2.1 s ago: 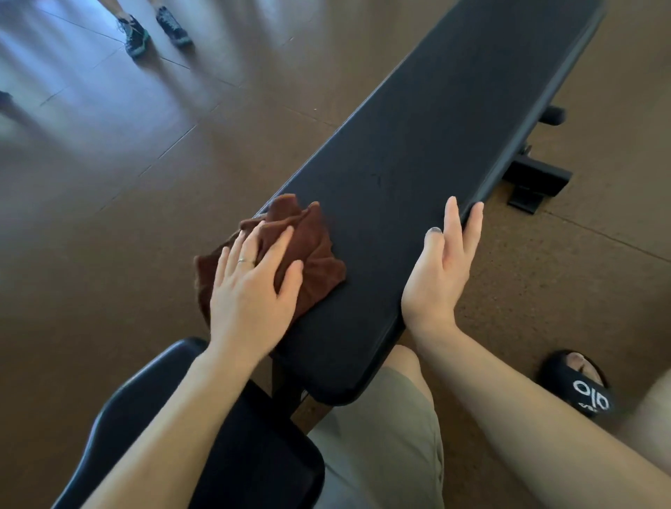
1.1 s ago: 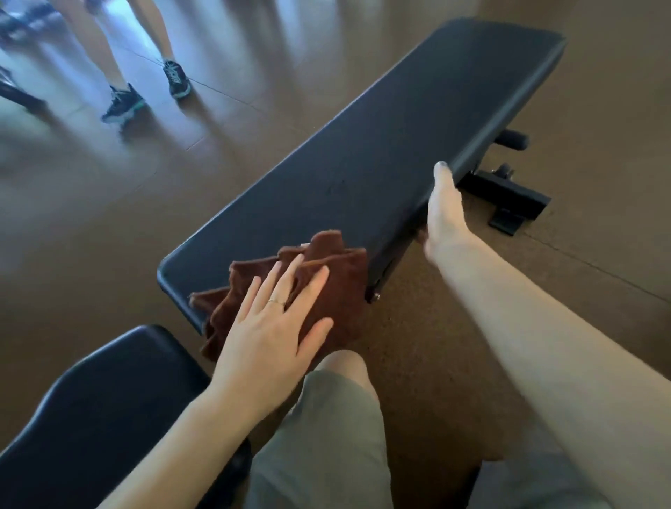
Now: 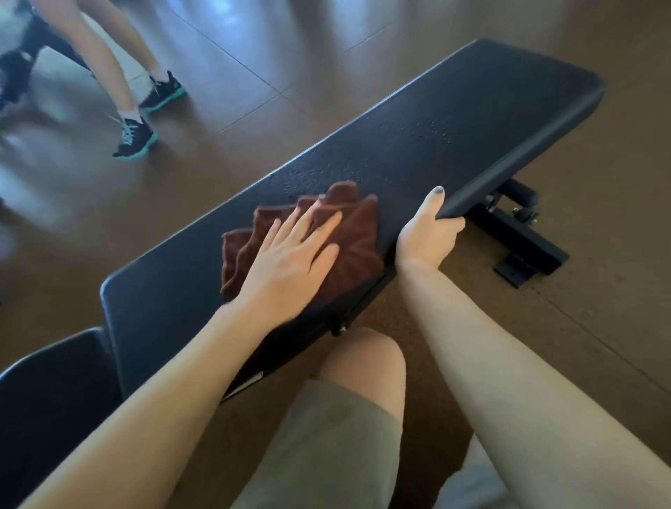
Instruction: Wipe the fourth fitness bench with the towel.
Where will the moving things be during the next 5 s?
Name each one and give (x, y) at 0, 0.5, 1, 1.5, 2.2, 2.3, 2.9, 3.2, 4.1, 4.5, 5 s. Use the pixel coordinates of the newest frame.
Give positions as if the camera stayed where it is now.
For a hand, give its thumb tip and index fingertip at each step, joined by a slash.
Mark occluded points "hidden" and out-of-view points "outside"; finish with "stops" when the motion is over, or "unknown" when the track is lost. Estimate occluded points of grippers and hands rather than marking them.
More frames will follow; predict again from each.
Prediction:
brown towel: (304, 245) (298, 200) (309, 181) (295, 190) (312, 164) (304, 178) (348, 196) (389, 174) (367, 215) (400, 190) (440, 168)
left hand: (335, 242)/(337, 211) (327, 189)/(330, 166) (335, 172)/(343, 152) (321, 181)/(331, 160) (328, 151)/(325, 133) (328, 176)/(331, 152) (375, 208)/(393, 178) (424, 177)/(436, 154) (399, 237)/(420, 200) (428, 206)/(443, 173) (484, 180)/(496, 144)
right hand: (441, 191)/(447, 210) (441, 191)/(453, 208) (445, 190)/(457, 206) (444, 192)/(459, 208) (443, 190)/(450, 201) (440, 186)/(447, 201) (490, 156)/(467, 185) (498, 151)/(467, 188) (502, 157)/(456, 181) (519, 156)/(451, 180) (558, 107)/(510, 142)

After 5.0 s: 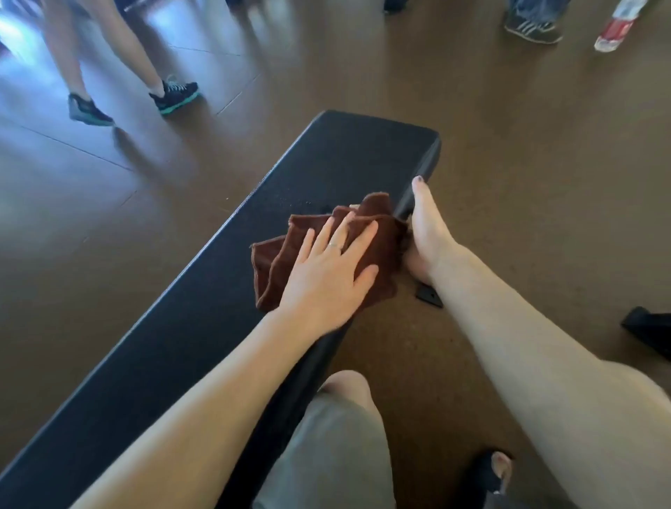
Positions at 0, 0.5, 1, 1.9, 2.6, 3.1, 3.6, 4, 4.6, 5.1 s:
brown towel: (330, 255) (326, 253) (310, 269) (255, 208) (269, 232) (326, 220) (363, 195) (378, 164) (402, 142) (349, 174)
left hand: (375, 258)/(373, 217) (355, 237)/(346, 212) (333, 245)/(324, 223) (253, 194)/(248, 182) (292, 228)/(288, 202) (356, 223)/(352, 191) (394, 198)/(390, 168) (415, 164)/(410, 138) (441, 138)/(437, 119) (376, 166)/(374, 146)
right hand: (411, 173)/(385, 203) (375, 185)/(404, 203) (379, 188)/(402, 203) (383, 186)/(400, 199) (380, 181)/(397, 197) (426, 167)/(405, 195) (450, 145)/(406, 174) (453, 146)/(403, 171) (457, 168)/(414, 180) (432, 150)/(413, 173)

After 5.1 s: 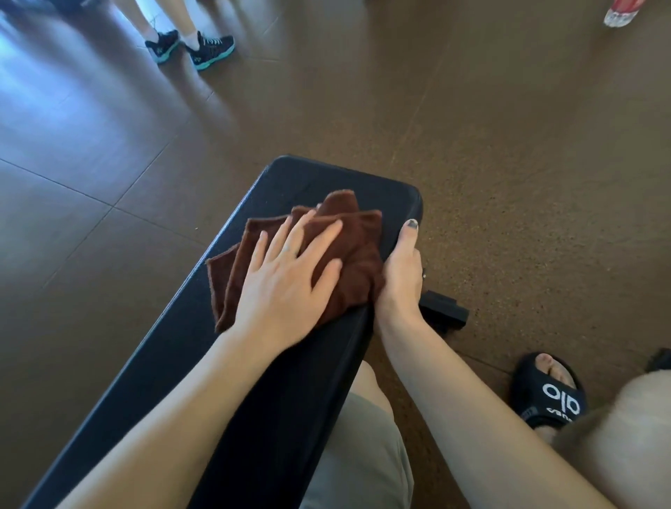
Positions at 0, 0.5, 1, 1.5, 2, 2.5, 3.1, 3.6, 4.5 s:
brown towel: (301, 264) (337, 226) (271, 184) (256, 201) (273, 189) (356, 254) (368, 213) (280, 181) outside
left hand: (335, 256)/(334, 219) (363, 227)/(377, 196) (263, 174)/(262, 166) (239, 191)/(238, 207) (265, 177)/(254, 173) (390, 265)/(400, 227) (403, 212)/(414, 191) (275, 171)/(268, 158) outside/(654, 53)
right hand: (411, 219)/(391, 236) (413, 225)/(383, 232) (413, 226)/(397, 232) (413, 226)/(396, 232) (413, 226)/(395, 231) (447, 246)/(391, 242) (441, 235)/(390, 233) (424, 221)/(377, 241) unknown

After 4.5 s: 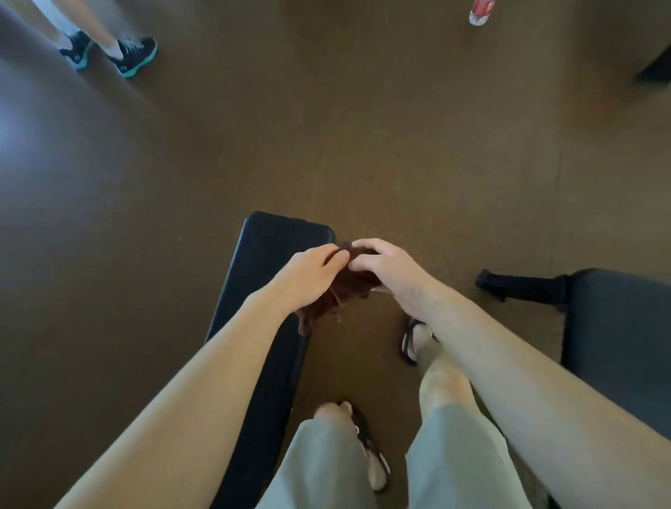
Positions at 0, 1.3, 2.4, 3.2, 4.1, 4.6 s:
brown towel: (338, 283) outside outside outside hidden hidden
left hand: (346, 248)/(348, 262) outside outside outside unknown
right hand: (349, 260)/(346, 249) outside outside outside unknown

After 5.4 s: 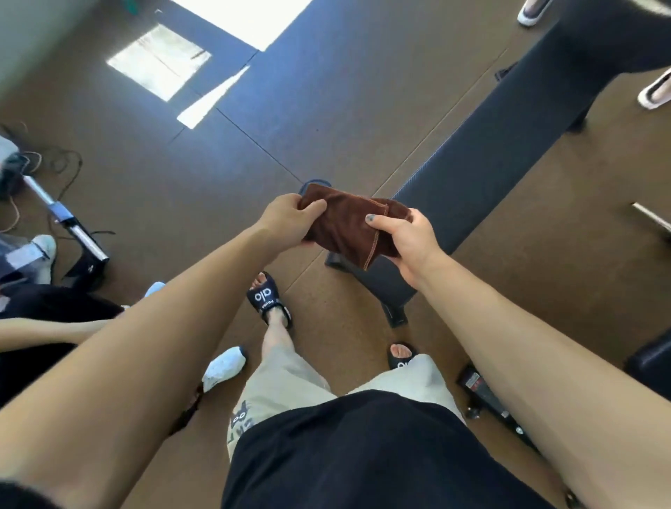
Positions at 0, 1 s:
brown towel: (351, 224) (311, 190)
left hand: (325, 194)/(320, 211) (299, 188)/(298, 188)
right hand: (365, 213)/(385, 206) (321, 192)/(334, 187)

